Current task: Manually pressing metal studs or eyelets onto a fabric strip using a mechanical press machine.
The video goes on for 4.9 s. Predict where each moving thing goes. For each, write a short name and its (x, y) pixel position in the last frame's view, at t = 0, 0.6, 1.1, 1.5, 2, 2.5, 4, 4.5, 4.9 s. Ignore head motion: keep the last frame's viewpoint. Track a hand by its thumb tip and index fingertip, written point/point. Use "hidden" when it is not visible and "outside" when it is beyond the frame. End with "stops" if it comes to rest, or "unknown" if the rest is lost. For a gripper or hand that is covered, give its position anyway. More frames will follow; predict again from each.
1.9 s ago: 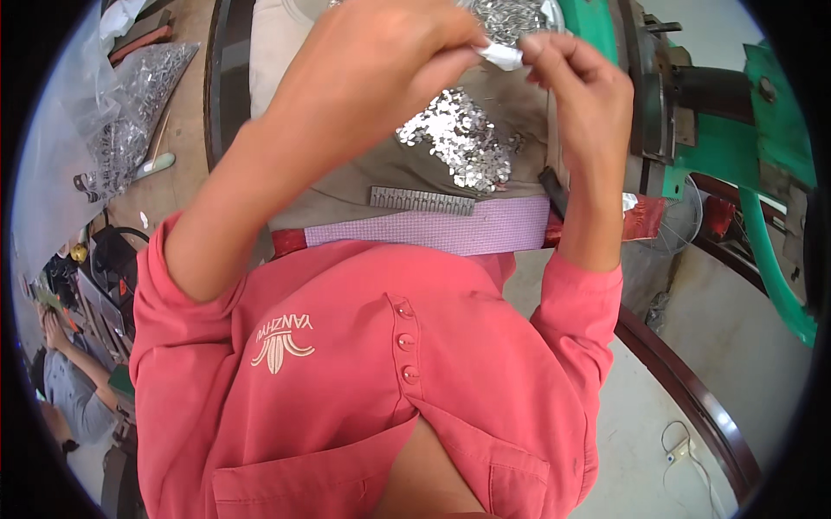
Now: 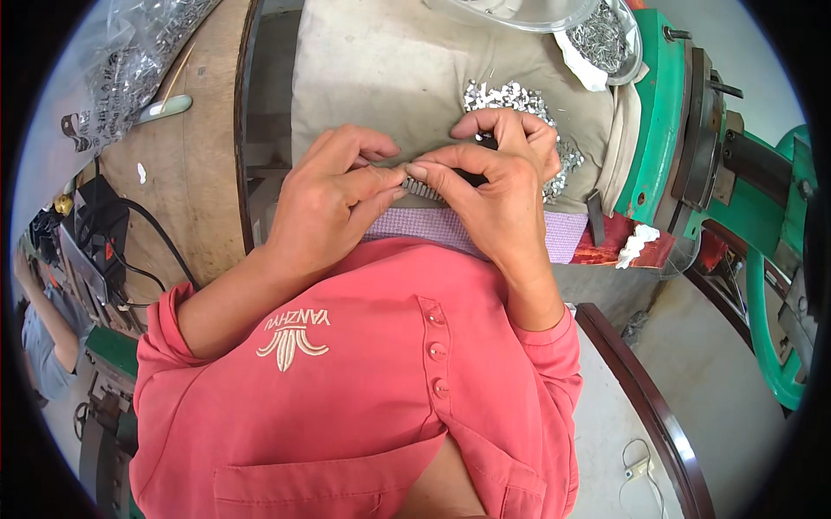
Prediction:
metal link watch band: (421, 188) (419, 188) (419, 187) (419, 188) (421, 185) (422, 185) (470, 163) (468, 136) (467, 167)
right hand: (419, 176)/(428, 163) (420, 175)/(431, 161) (416, 175)/(433, 164) (420, 176)/(436, 163) (432, 181)/(448, 169) (443, 184)/(459, 173) (505, 156)/(513, 150) (502, 143)/(518, 135) (503, 169)/(508, 161)

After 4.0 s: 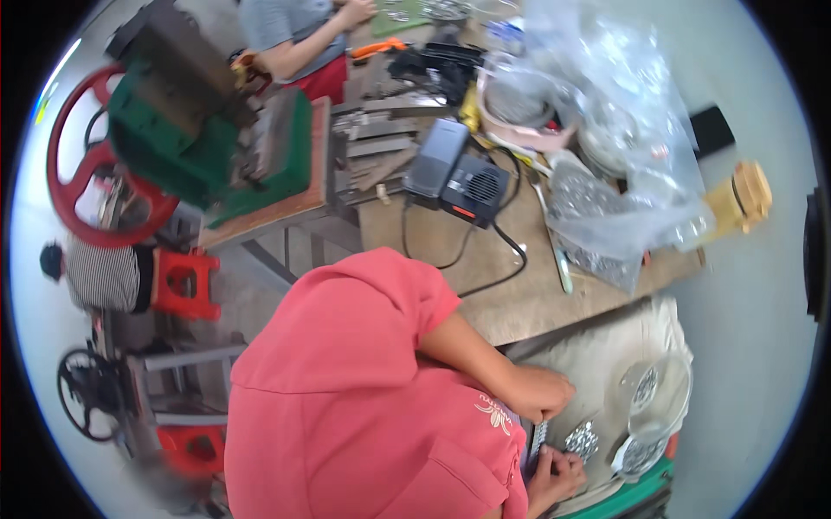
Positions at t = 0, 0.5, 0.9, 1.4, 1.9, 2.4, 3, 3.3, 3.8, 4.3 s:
metal link watch band: (538, 439) (547, 427) (537, 438) (527, 429) (527, 436) (524, 439) (525, 439) (522, 440) (517, 439) (517, 430)
flat dark steel bar: (544, 512) (544, 512) (544, 512) (544, 512) (544, 512) (544, 512) (544, 512) (544, 512) (544, 512) (519, 507)
left hand: (533, 418)/(534, 415) (534, 416)/(544, 410) (531, 420)/(539, 414) (518, 409)/(531, 405) (519, 409)/(532, 405) (517, 406)/(530, 403) (518, 407)/(531, 404) (513, 404)/(527, 403) (508, 407)/(522, 404) (516, 398)/(531, 398)
right hand: (543, 452)/(547, 454) (546, 447)/(551, 452) (539, 456)/(543, 456) (527, 454)/(533, 456) (524, 460)/(532, 460) (520, 470)/(529, 471) (519, 473)/(526, 472) (545, 481)/(550, 483) (609, 487)/(617, 486) (504, 518)/outside

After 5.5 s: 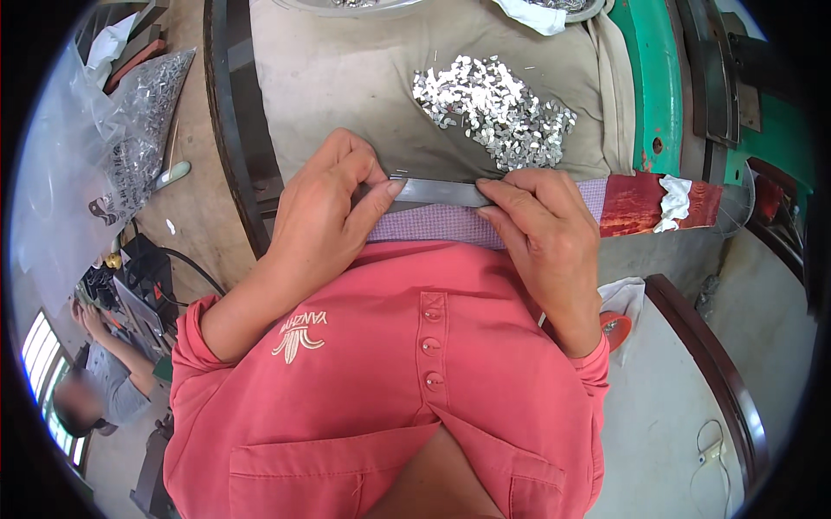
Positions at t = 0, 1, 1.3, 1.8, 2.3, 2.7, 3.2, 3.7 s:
metal link watch band: (435, 199) (443, 208) (444, 205) (587, 185) (730, 170) (712, 202) (716, 98) (717, 83)
flat dark steel bar: (439, 192) (444, 212) (444, 209) (583, 188) (731, 182) (712, 209) (711, 119) (712, 121)
left hand: (390, 188)/(367, 190) (388, 225)/(393, 195) (382, 221)/(391, 197) (504, 168)/(548, 137) (733, 128)/(740, 123) (705, 165)/(713, 157) (678, 138)/(721, 128) (674, 131)/(720, 121)
right hand: (490, 214)/(487, 185) (493, 227)/(505, 206) (492, 225)/(503, 199) (603, 220)/(635, 207) (712, 206)/(732, 209) (696, 217)/(715, 221) (702, 158)/(720, 148) (719, 99)/(717, 86)

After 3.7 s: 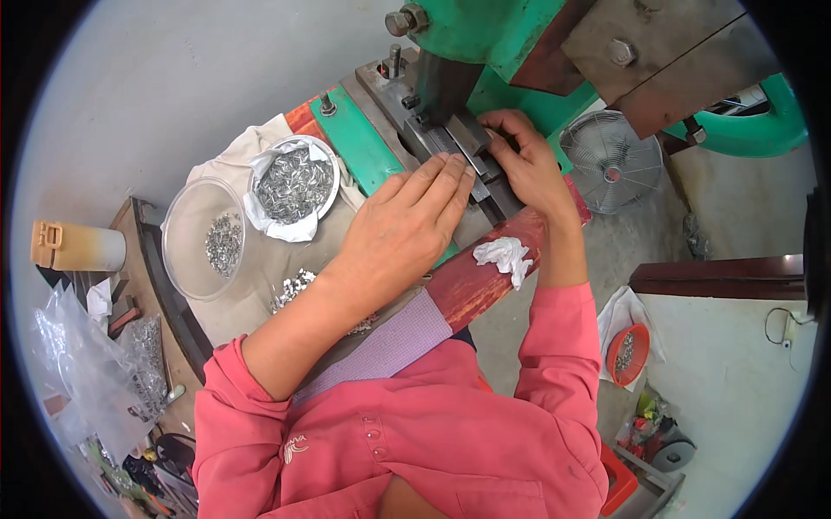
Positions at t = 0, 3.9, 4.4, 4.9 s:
green press handwheel: (747, 134) (777, 150) (763, 139) (714, 140)
left hand: (436, 219)/(465, 170) (447, 187)/(405, 112) (449, 202)/(406, 127) (435, 217)/(399, 136)

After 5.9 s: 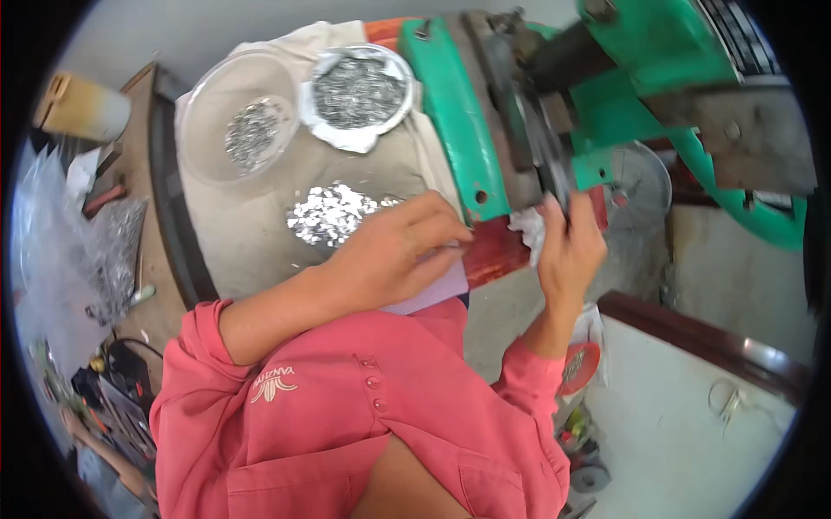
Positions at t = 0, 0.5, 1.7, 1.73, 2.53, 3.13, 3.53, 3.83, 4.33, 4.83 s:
metal link watch band: (552, 169) (415, 213) (354, 301) stops
flat dark steel bar: (557, 182) (417, 224) (448, 250) (449, 249) (461, 244) stops
crumpled white tissue: (528, 231) (528, 231) (528, 231) (528, 231) (466, 415) hidden hidden hidden (469, 505) (417, 215)
left hand: (451, 259)/(462, 240) (382, 160)/(408, 178) (342, 295)/(332, 301) (337, 296)/(326, 299) (398, 363)/(419, 247) outside/(622, 502) outside/(515, 481) outside/(519, 489) outside/(431, 489) (388, 239)/(407, 197)
right hand: (547, 203)/(559, 210) (456, 237)/(468, 214) (480, 243)/(504, 224) (482, 243)/(504, 226) (524, 386)/(516, 364) outside/(558, 499) outside/(550, 490) outside/(517, 503) (528, 481)/(512, 469) (466, 225)/(440, 209)

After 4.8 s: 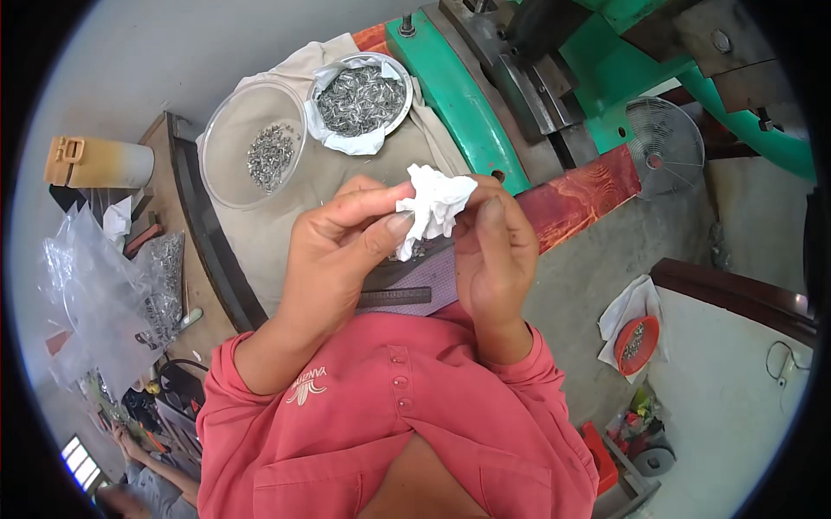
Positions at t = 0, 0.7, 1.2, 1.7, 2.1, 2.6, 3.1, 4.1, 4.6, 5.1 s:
crumpled white tissue: (434, 205) (439, 214) (444, 205) (492, 507) hidden hidden hidden (477, 224) (474, 253) (552, 207)
left hand: (401, 231)/(412, 188) (391, 211)/(414, 185) (393, 218)/(412, 192) outside outside outside (281, 507)/(313, 487) (434, 285)/(487, 228) (461, 252)/(463, 242) (401, 275)/(411, 261)
right hand: (478, 206)/(451, 195) (465, 218)/(443, 169) (471, 209)/(456, 158) (580, 496)/(581, 485) (585, 517)/(625, 514) (599, 497)/(633, 478) (481, 360)/(485, 295) (478, 256)/(488, 209) (492, 282)/(501, 242) (560, 215)/(569, 202)

